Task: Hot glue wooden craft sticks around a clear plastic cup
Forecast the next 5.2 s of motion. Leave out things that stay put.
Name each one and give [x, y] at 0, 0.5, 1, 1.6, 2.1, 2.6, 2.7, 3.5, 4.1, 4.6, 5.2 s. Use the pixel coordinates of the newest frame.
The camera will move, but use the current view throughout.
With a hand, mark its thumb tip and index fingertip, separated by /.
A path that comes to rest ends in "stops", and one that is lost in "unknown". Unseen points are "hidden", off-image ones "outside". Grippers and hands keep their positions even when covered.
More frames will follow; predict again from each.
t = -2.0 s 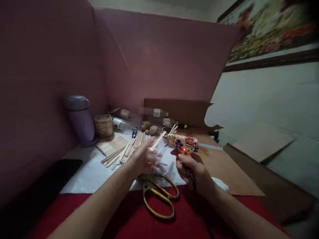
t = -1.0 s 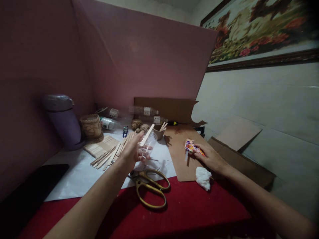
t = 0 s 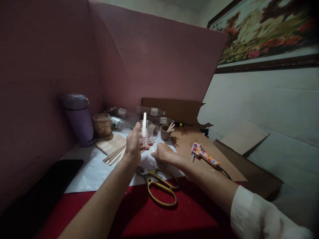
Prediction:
clear plastic cup with a craft stick attached: [146, 133] [148, 135] [145, 133] [154, 136] [154, 137] [153, 138] [153, 138] [156, 139] [157, 141] stops
wooden craft stick: hidden [169, 156] [194, 159] [164, 129] [164, 130] [163, 132] [166, 129] [168, 135] [165, 136] stops
left hand: [139, 124]/[145, 127] [141, 124]/[146, 129] [139, 122]/[144, 127] [149, 129]/[155, 131] [149, 130]/[155, 132] [149, 130]/[156, 132] [149, 130]/[154, 132] [152, 132]/[157, 134] [154, 134]/[159, 135] [156, 134]/[161, 135] [158, 132]/[159, 132]
right hand: [152, 155]/[156, 156] [167, 155]/[171, 158] [183, 150]/[183, 152] [163, 125]/[167, 116] [164, 127]/[163, 118] [165, 129]/[163, 128] [167, 125]/[163, 124] [165, 119]/[170, 127] [164, 119]/[168, 127] [163, 122]/[167, 129] [163, 122]/[167, 130]

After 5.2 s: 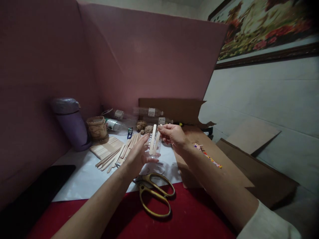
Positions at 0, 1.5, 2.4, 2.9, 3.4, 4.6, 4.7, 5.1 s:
left hand: [151, 135]/[154, 134] [156, 141]/[152, 134] [158, 142]/[152, 135] [157, 140]/[151, 133] [158, 141]/[151, 132] [159, 142]/[152, 131] stops

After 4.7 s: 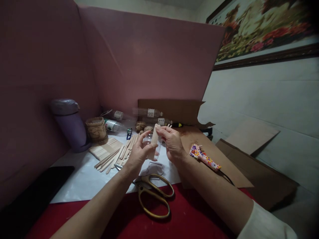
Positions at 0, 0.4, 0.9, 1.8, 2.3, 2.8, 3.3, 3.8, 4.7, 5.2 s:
left hand: [158, 143]/[151, 131] [159, 144]/[154, 135] [160, 144]/[158, 138] [160, 144]/[155, 136] [159, 144]/[154, 133] [161, 145]/[154, 134] [161, 145]/[154, 133] [161, 145]/[154, 133] [160, 144]/[151, 132] [161, 145]/[155, 136]

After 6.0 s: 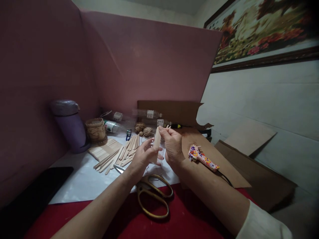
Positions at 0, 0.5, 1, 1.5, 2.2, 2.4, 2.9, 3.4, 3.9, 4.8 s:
clear plastic cup with a craft stick attached: [156, 147] [156, 147] [157, 147] [159, 148] [158, 148] [158, 147] [155, 144] [155, 145] [155, 145] [145, 137]
wooden craft stick: [157, 143] [157, 143] [157, 144] [159, 144] [159, 144] [158, 144] [155, 141] [156, 143] [156, 144] [144, 136]
left hand: [160, 145]/[157, 139] [160, 146]/[156, 140] [158, 145]/[159, 141] [157, 147]/[162, 142] [160, 149]/[161, 142] [162, 148]/[161, 143] [158, 146]/[155, 136] [159, 149]/[155, 134] [159, 150]/[156, 134] [148, 142]/[143, 129]
right hand: [159, 126]/[160, 134] [159, 126]/[160, 134] [160, 125]/[161, 134] [161, 124]/[162, 134] [160, 125]/[162, 134] [160, 125]/[161, 134] [167, 119]/[157, 131] [159, 126]/[157, 131] [159, 126]/[157, 130] [150, 137]/[148, 132]

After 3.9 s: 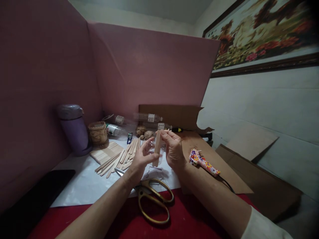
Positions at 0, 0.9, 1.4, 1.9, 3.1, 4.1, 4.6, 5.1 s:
clear plastic cup with a craft stick attached: [156, 149] [146, 141] [151, 144] [152, 145] [152, 146] [145, 146] [147, 145] [148, 147]
wooden craft stick: [158, 147] [145, 140] [148, 143] [149, 145] [149, 146] [143, 144] [148, 141] [149, 141]
left hand: [160, 154]/[157, 138] [150, 145]/[144, 133] [152, 145]/[146, 130] [150, 141]/[148, 143] [150, 142]/[149, 145] [144, 137]/[140, 138] [149, 141]/[143, 136] [152, 143]/[145, 137]
right hand: [160, 130]/[158, 134] [151, 141]/[149, 136] [142, 159]/[148, 136] [142, 158]/[149, 136] [142, 156]/[152, 137] [147, 149]/[146, 142] [150, 144]/[148, 143] [150, 144]/[149, 144]

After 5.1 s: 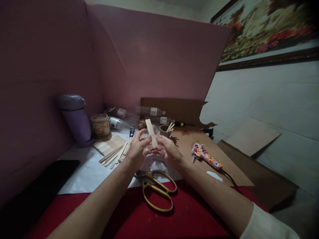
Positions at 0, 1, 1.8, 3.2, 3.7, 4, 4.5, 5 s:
clear plastic cup with a craft stick attached: [151, 139] [151, 138] [151, 140] [152, 139] [153, 137] [153, 137] [161, 132] [162, 132]
wooden craft stick: [153, 133] [152, 133] [151, 135] [153, 134] [150, 136] [150, 136] [163, 128] [164, 128]
stick-covered cup with twine: [101, 127] [101, 127] [101, 127] [101, 127] [107, 123] [110, 120] [139, 120] [140, 122]
left hand: [156, 135]/[148, 130] [153, 134]/[148, 126] [156, 135]/[151, 132] [138, 122]/[133, 120] unknown
right hand: [154, 136]/[152, 137] [154, 135]/[154, 137] [155, 138]/[154, 139] [156, 137]/[154, 139] [155, 137]/[153, 138] [155, 139]/[153, 139] [167, 133]/[163, 132] [168, 133]/[165, 133]

